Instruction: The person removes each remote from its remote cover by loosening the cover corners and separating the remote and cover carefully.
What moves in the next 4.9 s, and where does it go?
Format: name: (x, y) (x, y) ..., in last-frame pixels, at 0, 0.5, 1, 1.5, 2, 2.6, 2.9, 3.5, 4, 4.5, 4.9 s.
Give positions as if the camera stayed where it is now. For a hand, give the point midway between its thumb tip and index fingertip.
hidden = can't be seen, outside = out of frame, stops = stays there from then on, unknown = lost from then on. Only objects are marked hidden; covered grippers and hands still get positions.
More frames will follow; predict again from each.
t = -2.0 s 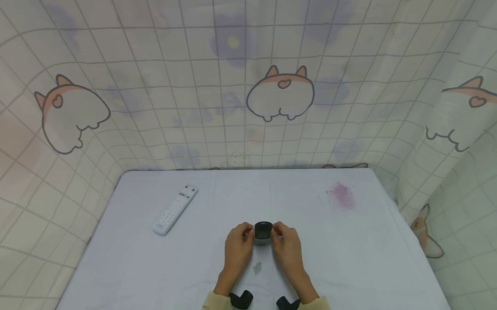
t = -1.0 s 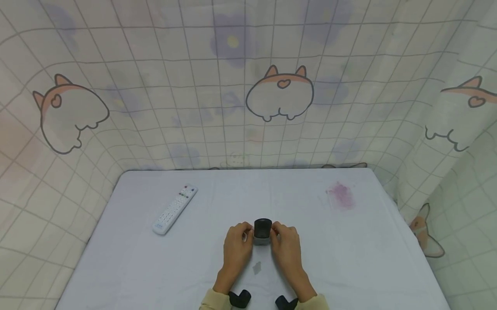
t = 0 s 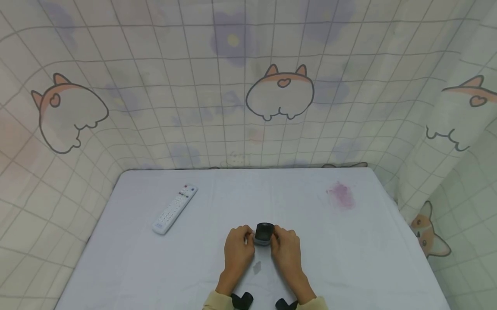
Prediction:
black remote control: (264, 232) (264, 229) (264, 229) (263, 233) (263, 236) (262, 237) (260, 242) (263, 247) (266, 258) (265, 265) (266, 268)
right hand: (270, 232) (269, 232) (269, 232) (269, 231) (269, 233) (269, 233) (269, 236) (269, 236) (269, 237) (266, 238) (263, 241)

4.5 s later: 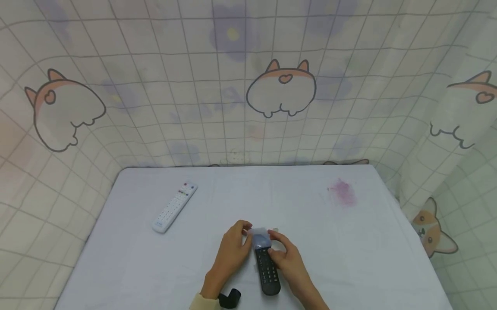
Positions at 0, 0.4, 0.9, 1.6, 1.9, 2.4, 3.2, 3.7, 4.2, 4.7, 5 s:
black remote control: (266, 264) (267, 268) (270, 267) (267, 262) (272, 259) (277, 249) (280, 246) (280, 240) (282, 239) (281, 235) (280, 234)
translucent remote cover: (260, 239) (257, 243) (255, 248) (248, 245) (251, 248) (255, 243) (258, 245) (258, 239) (259, 235) (259, 230) (259, 224)
left hand: (251, 227) (254, 234) (251, 235) (243, 233) (246, 237) (249, 233) (255, 233) (254, 227) (254, 224) (253, 218) (252, 215)
right hand: (267, 237) (264, 240) (264, 242) (264, 253) (270, 249) (274, 239) (278, 237) (281, 232) (282, 229) (281, 226) (280, 225)

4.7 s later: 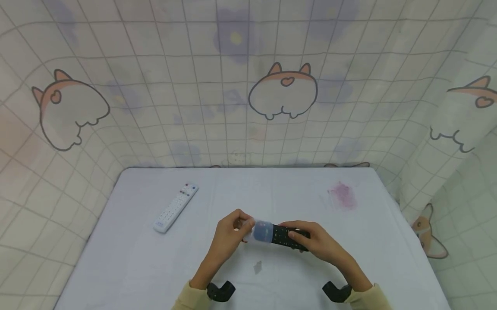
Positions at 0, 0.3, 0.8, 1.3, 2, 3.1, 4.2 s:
black remote control: (281, 236) (280, 235) (277, 236) (273, 240) (276, 242) (276, 246) (276, 247)
translucent remote cover: (259, 231) (259, 225) (258, 219) (255, 222) (255, 223) (254, 235) (253, 237)
right hand: (282, 227) (281, 226) (278, 228) (275, 232) (277, 235) stops

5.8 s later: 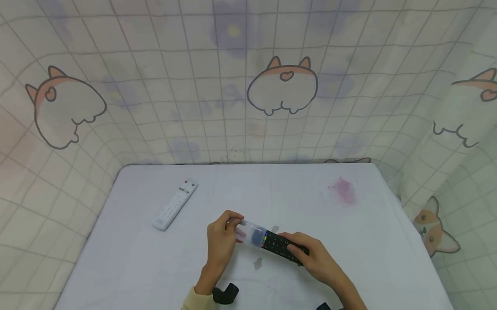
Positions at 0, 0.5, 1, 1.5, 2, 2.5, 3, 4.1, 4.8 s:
black remote control: (280, 246) (279, 246) (280, 246) (281, 249) (282, 248) (284, 250) (284, 250) (297, 260) (296, 263)
translucent remote cover: (252, 233) (250, 232) (250, 232) (251, 232) (250, 232) (250, 234) (249, 234) (218, 201) (236, 174)
left hand: (242, 217) (240, 215) (239, 215) (239, 215) (240, 215) (245, 223) (243, 222) (213, 193) (232, 168)
right hand: (280, 237) (279, 238) (281, 238) (282, 240) (283, 240) (284, 242) (284, 242) (296, 250) (295, 254)

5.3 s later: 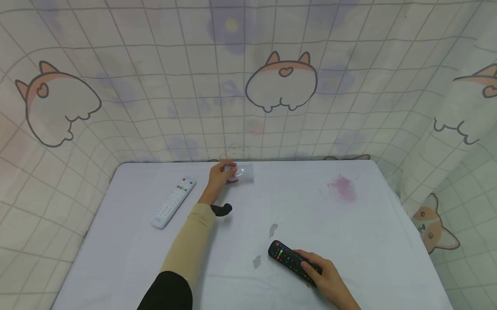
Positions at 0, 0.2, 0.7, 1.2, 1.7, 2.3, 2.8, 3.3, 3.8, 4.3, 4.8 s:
black remote control: (294, 262) (295, 262) (295, 262) (295, 261) (293, 259) (292, 247) (286, 239) (277, 233) (271, 230) (267, 223) (267, 221)
left hand: (237, 167) (238, 168) (240, 170) (235, 168) (231, 168) (242, 190) (255, 213) (264, 223) (263, 223) (260, 217) (259, 214)
right hand: (293, 252) (293, 252) (293, 252) (294, 251) (294, 249) (293, 239) (288, 233) (280, 229) (273, 224) (271, 219) (270, 217)

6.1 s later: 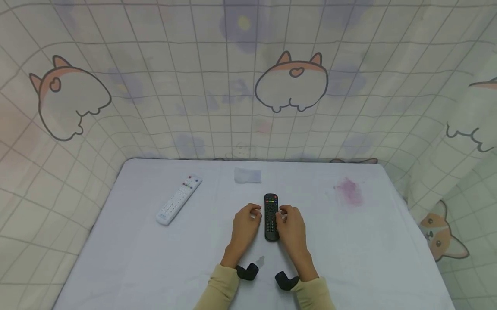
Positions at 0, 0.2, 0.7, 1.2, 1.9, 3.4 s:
left hand: (259, 208) (247, 206) (208, 200) (177, 202) (164, 207) (170, 197)
right hand: (276, 209) (271, 202) (237, 199) (206, 207) (186, 211) (181, 208)

